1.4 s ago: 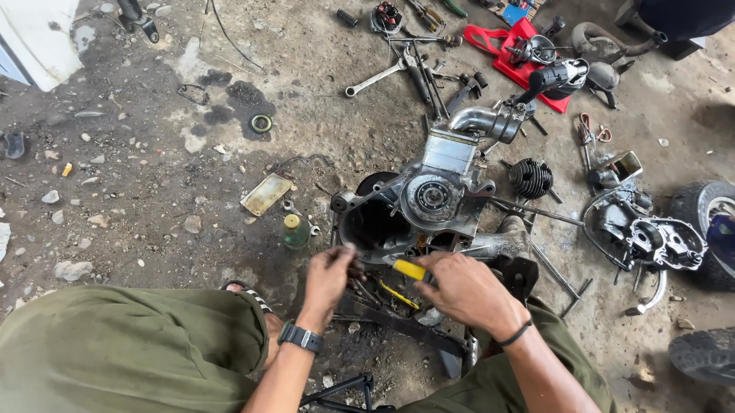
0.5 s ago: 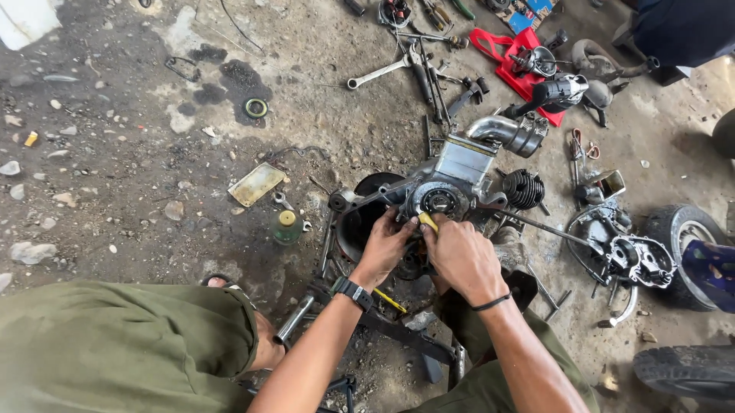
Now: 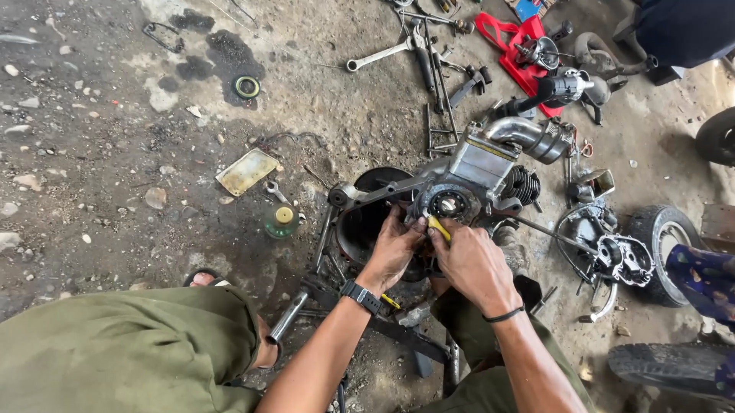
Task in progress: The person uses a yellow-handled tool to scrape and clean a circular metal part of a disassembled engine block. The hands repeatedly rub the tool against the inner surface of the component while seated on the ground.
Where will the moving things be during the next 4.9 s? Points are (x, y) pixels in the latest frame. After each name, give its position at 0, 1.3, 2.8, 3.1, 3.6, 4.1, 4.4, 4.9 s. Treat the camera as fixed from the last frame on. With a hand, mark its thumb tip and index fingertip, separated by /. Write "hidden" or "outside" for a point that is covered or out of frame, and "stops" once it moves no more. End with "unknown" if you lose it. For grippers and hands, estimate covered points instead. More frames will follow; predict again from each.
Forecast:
yellow-handled utility knife: (439, 227) (440, 226) (440, 224) (440, 224) (452, 218) stops
right hand: (431, 236)/(435, 234) (438, 229)/(436, 231) (435, 231)/(438, 233) (432, 226)/(436, 230) (445, 219)/(453, 214) (444, 220)/(443, 213) stops

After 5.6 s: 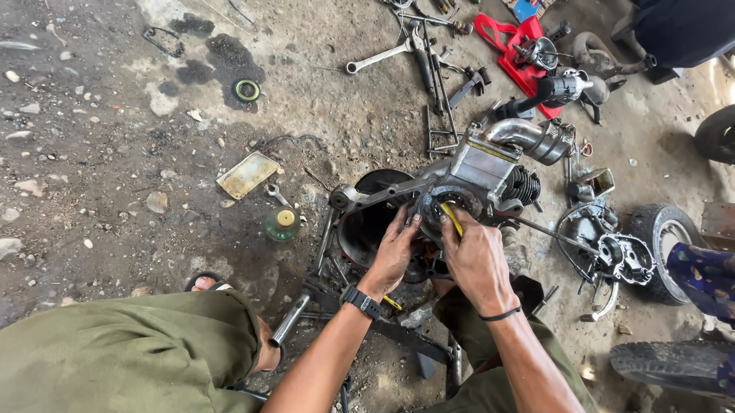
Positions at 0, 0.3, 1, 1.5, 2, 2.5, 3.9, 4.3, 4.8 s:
yellow-handled utility knife: (452, 218) (453, 216) (451, 216) (448, 217) (452, 216) (447, 219) (437, 225) stops
left hand: (415, 217)/(408, 206) (413, 217)/(408, 205) (417, 216)/(409, 206) (416, 215)/(409, 205) (413, 217)/(408, 205) (419, 220)/(418, 204) (433, 217)/(429, 200) (429, 217)/(424, 203) (430, 215)/(423, 206)
right hand: (446, 216)/(447, 209) (447, 218)/(447, 212) (447, 219)/(449, 224) (441, 224)/(448, 232) (444, 220)/(450, 227) (441, 226)/(450, 234) (436, 232)/(442, 222) stops

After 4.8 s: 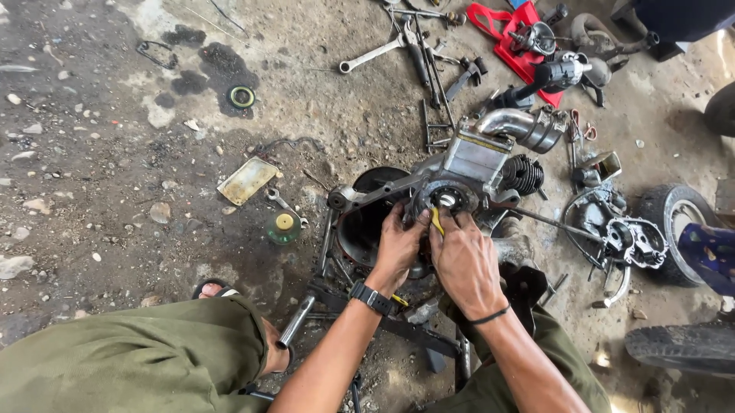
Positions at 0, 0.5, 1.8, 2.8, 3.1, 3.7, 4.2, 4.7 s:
yellow-handled utility knife: (438, 220) (434, 217) (507, 248) (494, 252) (458, 238) (472, 238) (447, 225) (439, 224)
left hand: (426, 212)/(419, 204) (428, 210)/(424, 198) (421, 219)/(417, 208) (406, 232)/(398, 220) (420, 235)/(411, 221) (431, 227)/(432, 212) (421, 216)/(416, 218) (429, 220)/(434, 208)
right hand: (434, 230)/(440, 215) (435, 225)/(437, 214) (508, 263)/(503, 251) (499, 273)/(497, 254) (468, 260)/(469, 244) (478, 257)/(477, 230) (450, 244)/(455, 230) (439, 240)/(450, 227)

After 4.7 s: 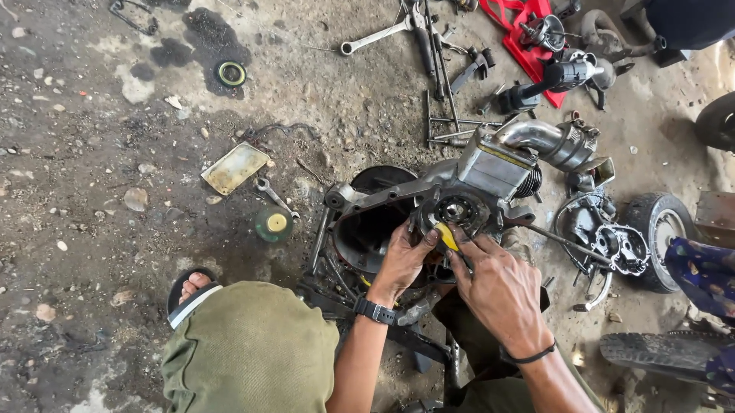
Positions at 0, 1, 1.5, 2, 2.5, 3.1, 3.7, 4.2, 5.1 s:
left hand: (439, 233)/(442, 218) (443, 216)/(446, 223) (446, 220)/(448, 223) (442, 225)/(443, 224) (451, 219)/(448, 225) (444, 210)/(445, 222) (442, 220)/(444, 227) (452, 220)/(449, 223) (456, 214)/(450, 222)
right hand: (448, 255)/(458, 240) (451, 246)/(451, 230) (454, 248)/(455, 233) (455, 249)/(454, 229) (457, 249)/(454, 231) (451, 236)/(451, 222) (450, 235)/(450, 229) (458, 238)/(454, 229) (458, 234)/(461, 230)

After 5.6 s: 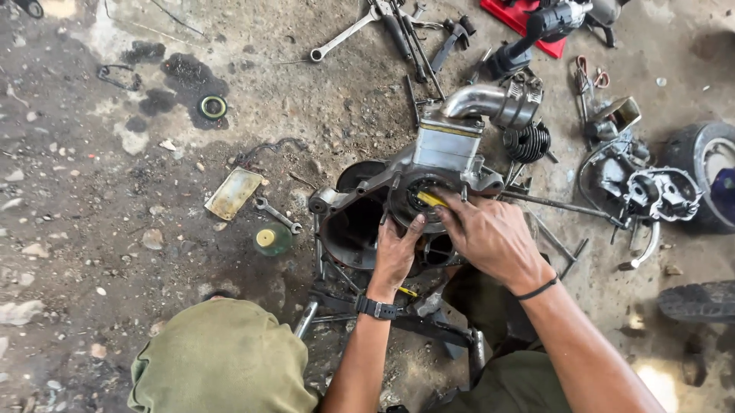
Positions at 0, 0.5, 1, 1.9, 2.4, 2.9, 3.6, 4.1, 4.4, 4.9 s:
yellow-handled utility knife: (432, 200) (429, 213) (430, 207) (443, 251) (420, 251) (418, 265) (436, 256) (431, 262) (430, 267) (434, 258)
left hand: (425, 215)/(419, 202) (415, 216)/(415, 206) (406, 219)/(408, 214) (375, 220)/(382, 203) (389, 232)/(392, 220) (390, 236)/(392, 223) stops
right hand: (443, 213)/(440, 201) (439, 224)/(442, 223) (439, 216)/(438, 212) (437, 268)/(434, 235) (417, 271)/(416, 247) (417, 277)/(421, 251) (433, 271)/(425, 246) (432, 272)/(424, 254) (427, 281)/(419, 259) (437, 272)/(430, 254)

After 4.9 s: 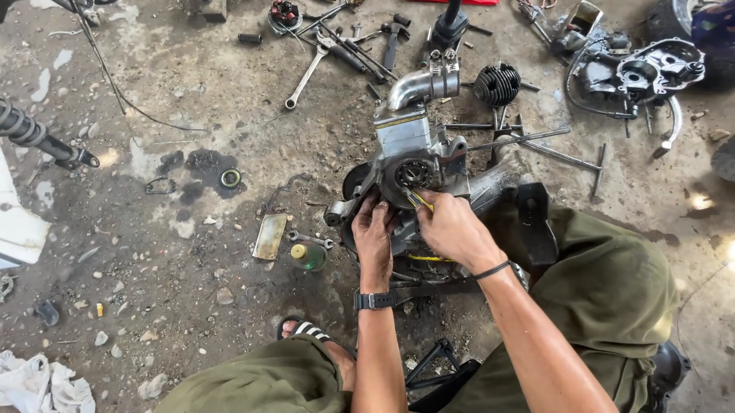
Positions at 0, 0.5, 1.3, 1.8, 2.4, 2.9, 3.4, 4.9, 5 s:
yellow-handled utility knife: (420, 201) (419, 195) (407, 186) (410, 185) (443, 175) (440, 179) (447, 179) (517, 156) (518, 158)
left hand: (386, 202)/(382, 188) (387, 201)/(383, 188) (383, 201)/(382, 188) (377, 208)/(377, 197) (388, 219)/(388, 161) (387, 226)/(387, 186) (402, 225)/(398, 194) (432, 220)/(447, 229) (438, 239)/(443, 247)
right hand: (425, 208)/(419, 200) (413, 212)/(407, 191) (417, 193)/(426, 196) (421, 189)/(430, 196) (447, 185)/(440, 169) (443, 190)/(435, 172) (448, 187)/(440, 171) (509, 161)/(507, 143) (507, 162)/(505, 143)

